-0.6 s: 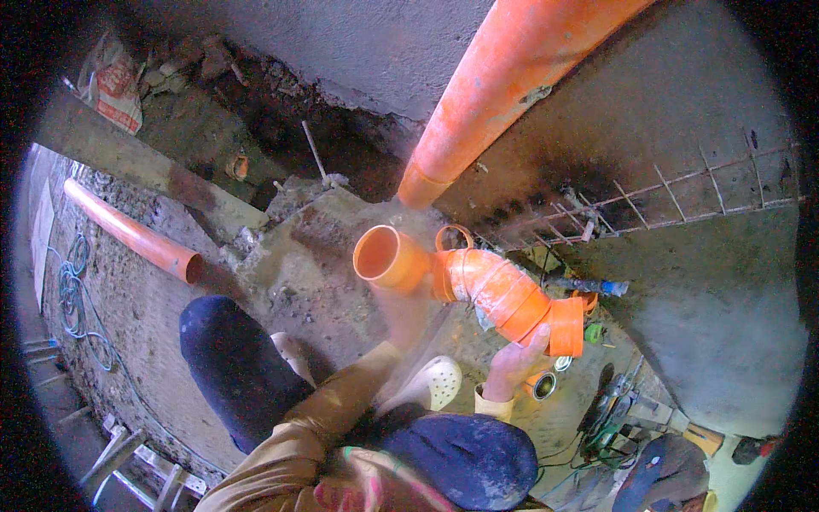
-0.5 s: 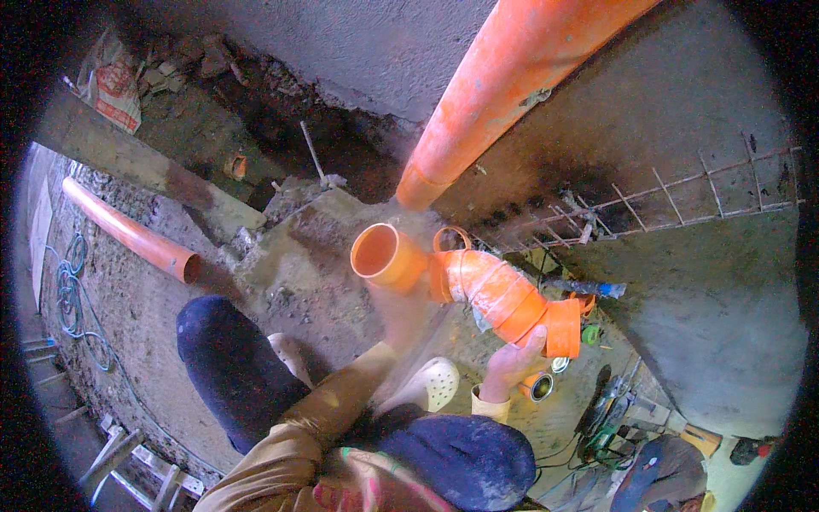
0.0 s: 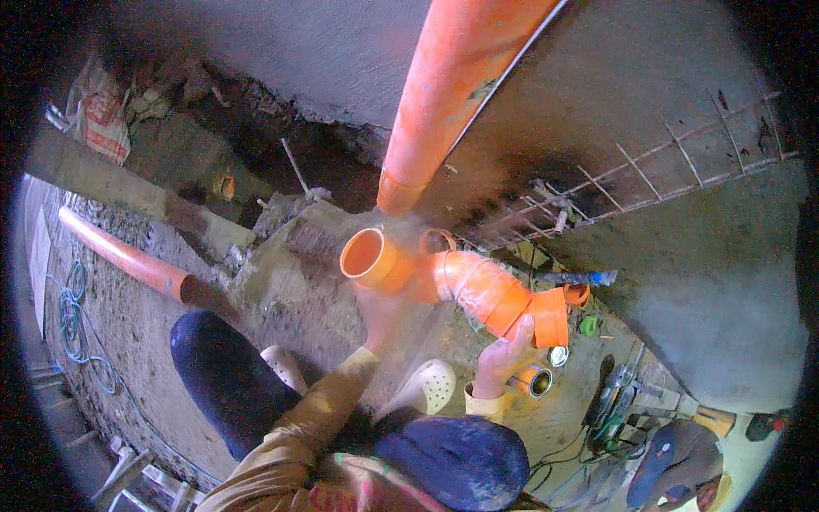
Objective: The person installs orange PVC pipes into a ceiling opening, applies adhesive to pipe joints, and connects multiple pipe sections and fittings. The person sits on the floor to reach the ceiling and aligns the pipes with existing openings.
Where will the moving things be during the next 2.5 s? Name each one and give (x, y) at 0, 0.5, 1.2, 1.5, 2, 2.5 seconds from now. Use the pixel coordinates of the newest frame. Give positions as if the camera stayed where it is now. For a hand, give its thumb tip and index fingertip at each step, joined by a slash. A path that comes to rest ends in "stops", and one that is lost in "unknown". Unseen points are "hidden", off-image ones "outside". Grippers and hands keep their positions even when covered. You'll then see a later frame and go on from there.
orange PVC elbow pipe assembly: (461, 278) (462, 279) (463, 275) (476, 282) (407, 227) (312, 100)
left hand: (410, 277)/(384, 262) (403, 264)/(388, 251) (400, 266)/(394, 257) (371, 331)/(364, 306) (214, 182)/(198, 156) (309, 186)/(319, 183)
right hand: (527, 318)/(550, 303) (527, 328)/(551, 314) (523, 312)/(558, 300) (501, 308)/(551, 288) (359, 284)/(418, 185) (277, 135)/(307, 90)

